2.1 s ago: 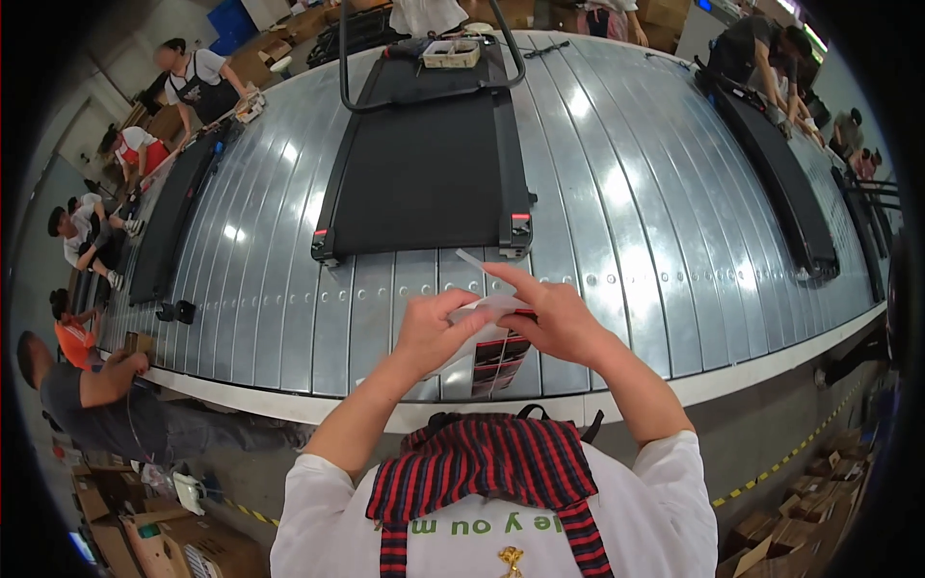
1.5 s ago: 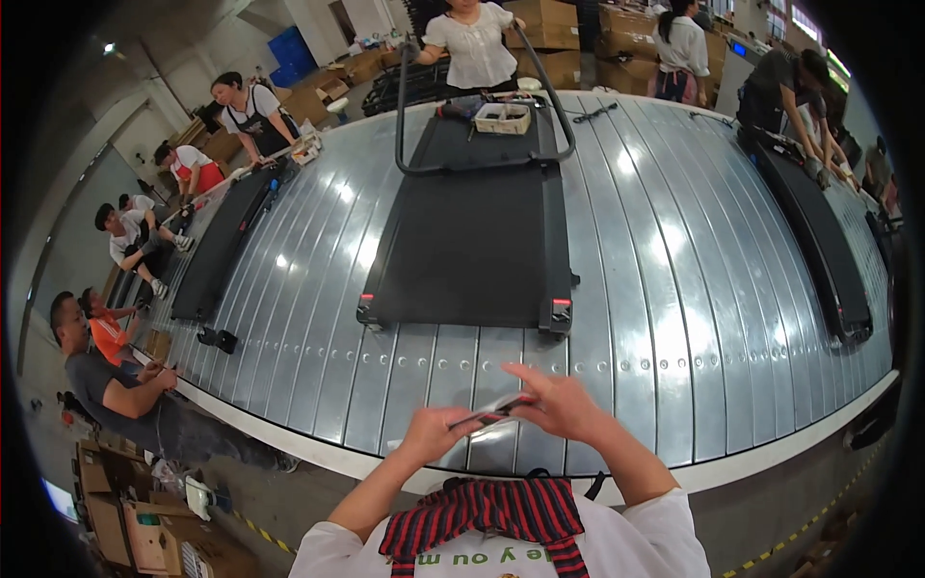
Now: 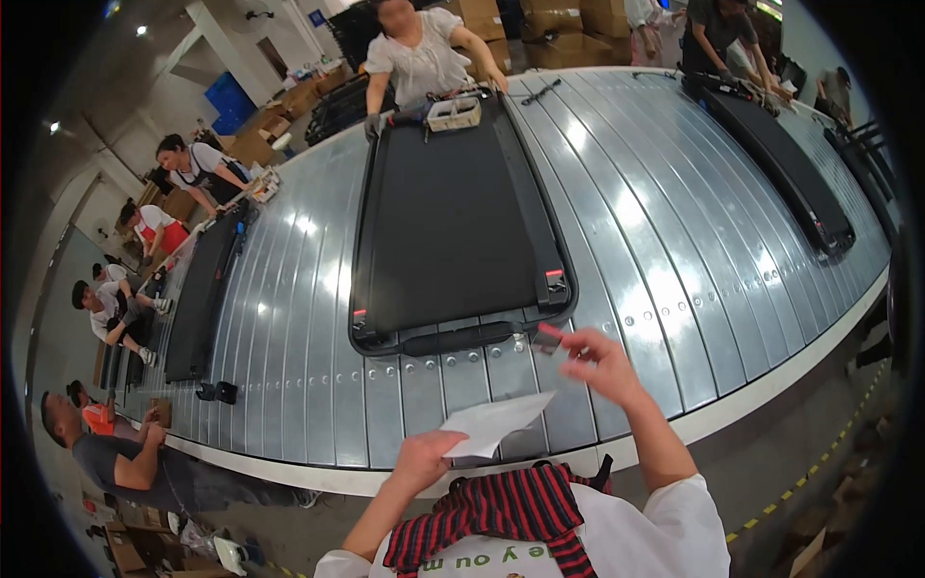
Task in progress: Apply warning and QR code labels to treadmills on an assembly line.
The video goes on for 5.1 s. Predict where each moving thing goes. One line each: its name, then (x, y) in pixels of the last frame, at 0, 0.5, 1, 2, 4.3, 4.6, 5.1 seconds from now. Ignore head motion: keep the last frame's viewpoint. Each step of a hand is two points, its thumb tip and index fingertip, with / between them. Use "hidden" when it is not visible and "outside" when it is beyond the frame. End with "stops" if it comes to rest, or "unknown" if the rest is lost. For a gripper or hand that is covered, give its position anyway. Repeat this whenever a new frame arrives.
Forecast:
white label backing sheets: (494, 425) (514, 359) (521, 327) (521, 328) (219, 332) (247, 366) (257, 366)
red and black warning label: (546, 338) (565, 260) (547, 248) (547, 248) (537, 257) stops
red and black warning label: hidden hidden hidden hidden (204, 337) (219, 333) (235, 334)
left hand: (448, 455)/(465, 437) (497, 356)/(504, 352) (526, 303)/(529, 297) (528, 303)/(531, 296) (220, 381)/(227, 365) (229, 372)/(239, 358) (253, 392)/(262, 375)
right hand: (564, 366)/(564, 343) (576, 265)/(580, 271) (558, 258)/(561, 262) (560, 258)/(564, 261) (189, 423)/(175, 411) (277, 374)/(285, 364) (288, 378)/(291, 378)

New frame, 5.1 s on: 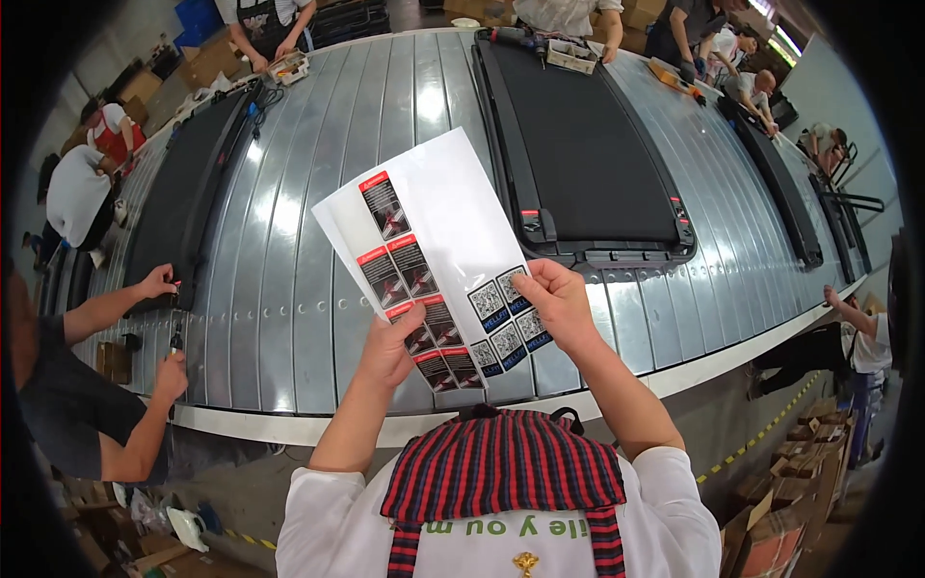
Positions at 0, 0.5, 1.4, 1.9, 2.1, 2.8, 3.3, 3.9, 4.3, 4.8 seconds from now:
white label backing sheets: (431, 260) (420, 290) (430, 279) (420, 283) (398, 258) (368, 267) (349, 280) (427, 288) (544, 281) (501, 342)
QR code label: (488, 305) (477, 324) hidden hidden (463, 283) hidden hidden (425, 339) (530, 345) (605, 217)
red and black warning label: (384, 205) (374, 245) (459, 294) (411, 271) (364, 267) hidden hidden (443, 255) (564, 269) hidden
left hand: (423, 305)/(422, 278) (422, 336)/(413, 311) (444, 295)/(431, 284) (454, 318)/(446, 295) (410, 317)/(408, 287) (398, 348)/(403, 307) (371, 349)/(390, 317) (443, 319)/(443, 318) (537, 332)/(529, 321) (458, 351)/(457, 344)
right hand: (517, 278)/(511, 279) (509, 296)/(513, 275) (487, 313)/(483, 311) (461, 289)/(454, 290) (479, 300)/(473, 289) (444, 334)/(442, 315) (419, 327)/(416, 326) (459, 347)/(453, 334) (545, 334)/(539, 325) (616, 224)/(616, 227)

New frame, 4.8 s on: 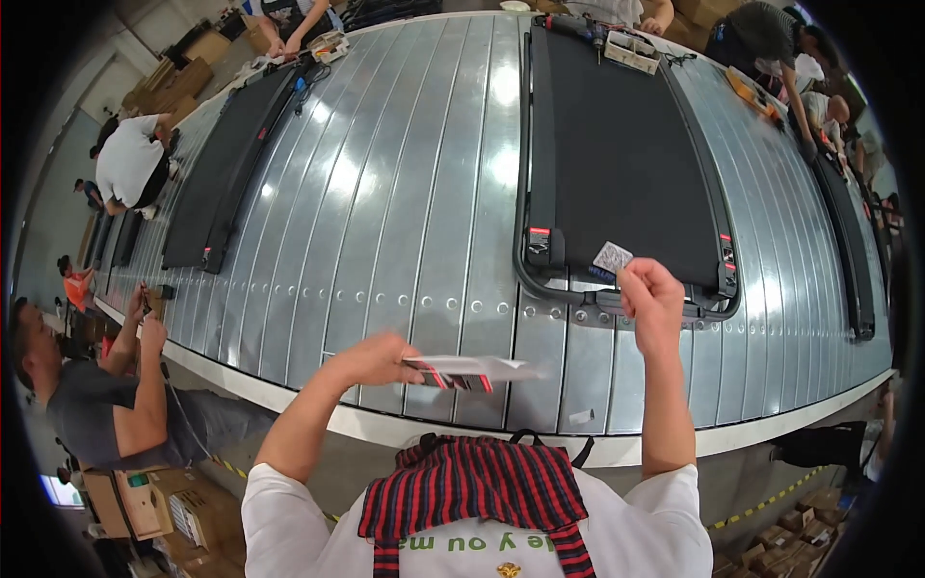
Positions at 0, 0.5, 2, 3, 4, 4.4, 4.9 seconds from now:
white label backing sheets: (470, 371) (495, 326) (508, 288) (517, 293) (515, 296) stops
QR code label: (610, 262) (544, 213) stops
left hand: (420, 372)/(425, 363) (475, 300)/(476, 302) (506, 264)/(504, 265) (514, 259)/(517, 259) (514, 259)/(516, 261) (516, 259)/(518, 261) (506, 261)/(506, 263)
right hand: (622, 273)/(621, 277) (555, 220)/(556, 224) stops

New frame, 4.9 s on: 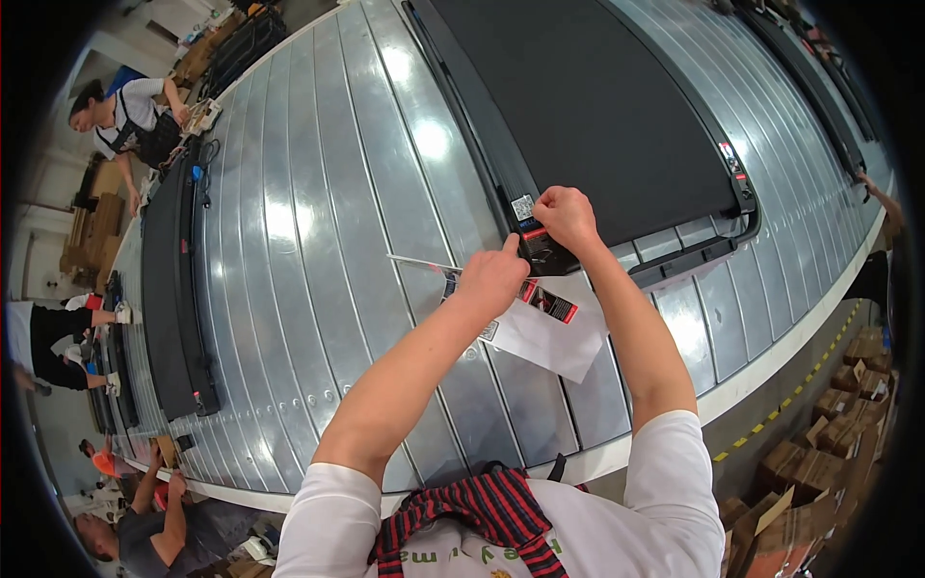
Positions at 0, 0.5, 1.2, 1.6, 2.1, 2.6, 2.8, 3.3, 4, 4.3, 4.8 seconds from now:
white label backing sheets: (528, 318) (501, 374) (420, 492) (386, 529) (336, 551) (274, 544) (229, 523) (284, 450) (272, 454) stops
left hand: (505, 279)/(506, 280) (470, 354)/(472, 350) (395, 486)/(399, 474) (389, 507)/(388, 501) (357, 520)/(355, 516) (300, 532)/(306, 522) (263, 510)/(264, 500) (302, 450)/(294, 434) (298, 450)/(290, 431) (294, 448)/(288, 431) (290, 450)/(286, 434)
right hand: (541, 209)/(541, 208) (538, 209)/(544, 205) (532, 234)/(536, 227) (520, 217)/(536, 185) (411, 396)/(407, 365) (339, 388)/(335, 357) (344, 386)/(339, 358) (337, 411)/(332, 382) (341, 402)/(333, 375) (339, 402)/(331, 375) (331, 406)/(326, 379)

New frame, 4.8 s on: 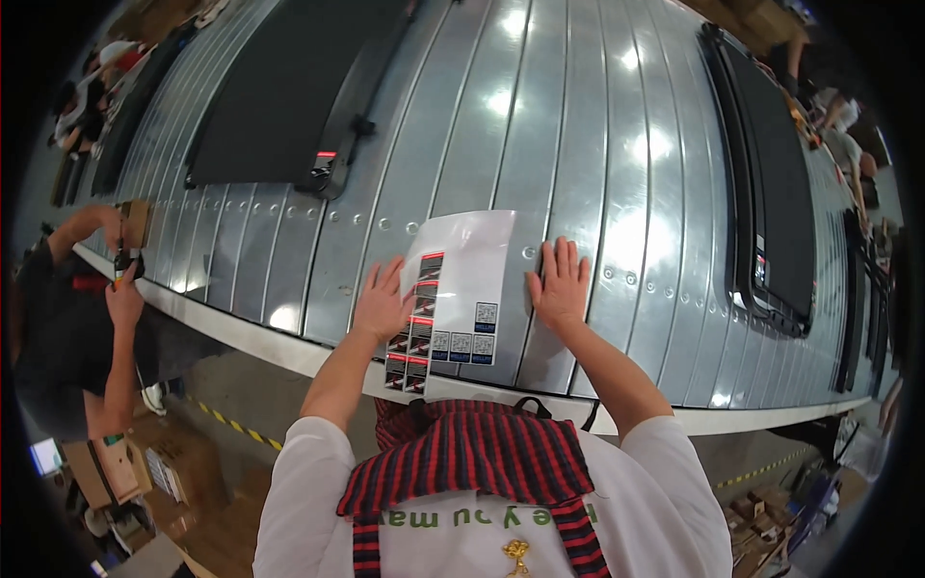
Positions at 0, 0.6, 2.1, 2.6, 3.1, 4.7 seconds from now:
white label backing sheets: (455, 293) (455, 293) (455, 293) (448, 296) (326, 291) (159, 358)
red and black warning label: (429, 267) (429, 267) (429, 267) (429, 261) (267, 247) hidden
left hand: (415, 300)/(412, 277) (415, 294)/(414, 272) (424, 293)/(422, 266) (427, 286)/(423, 263) (317, 268)/(340, 255) (247, 277)/(276, 258)
right hand: (534, 276)/(551, 246) (536, 271)/(553, 242) (540, 273)/(556, 245) (532, 267)/(552, 242) (452, 247)/(451, 223) (280, 277)/(283, 266)

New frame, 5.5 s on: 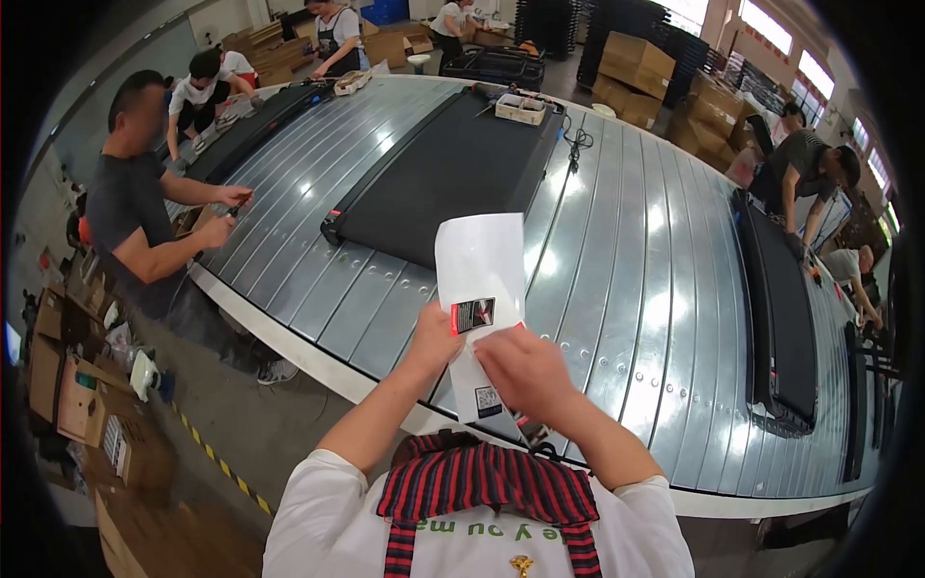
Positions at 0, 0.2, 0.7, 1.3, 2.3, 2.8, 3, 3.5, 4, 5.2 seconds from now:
white label backing sheets: (484, 325) (470, 326) (406, 320) (424, 298) (411, 303) (424, 302) (445, 286) (444, 288) (443, 286) (442, 275)
red and black warning label: (473, 314) (464, 332) (524, 268) (513, 212) (450, 249) (536, 268) (520, 268) (508, 271) (508, 271) (514, 276)
left hand: (483, 318)/(485, 309) (472, 325)/(477, 314) (406, 319)/(410, 310) (399, 300)/(412, 292) (408, 293)/(418, 287) (424, 297)/(429, 297) (453, 280)/(460, 278) (462, 277)/(466, 276) (464, 276)/(467, 274) (442, 258)/(445, 258)
right hand: (491, 344)/(491, 337) (486, 332)/(482, 324) (502, 325)/(516, 290) (474, 270)/(507, 227) (427, 297)/(447, 246) (536, 264)/(539, 268) (528, 260)/(528, 265) (512, 260)/(514, 265) (514, 259)/(516, 266) (544, 265)/(545, 279)

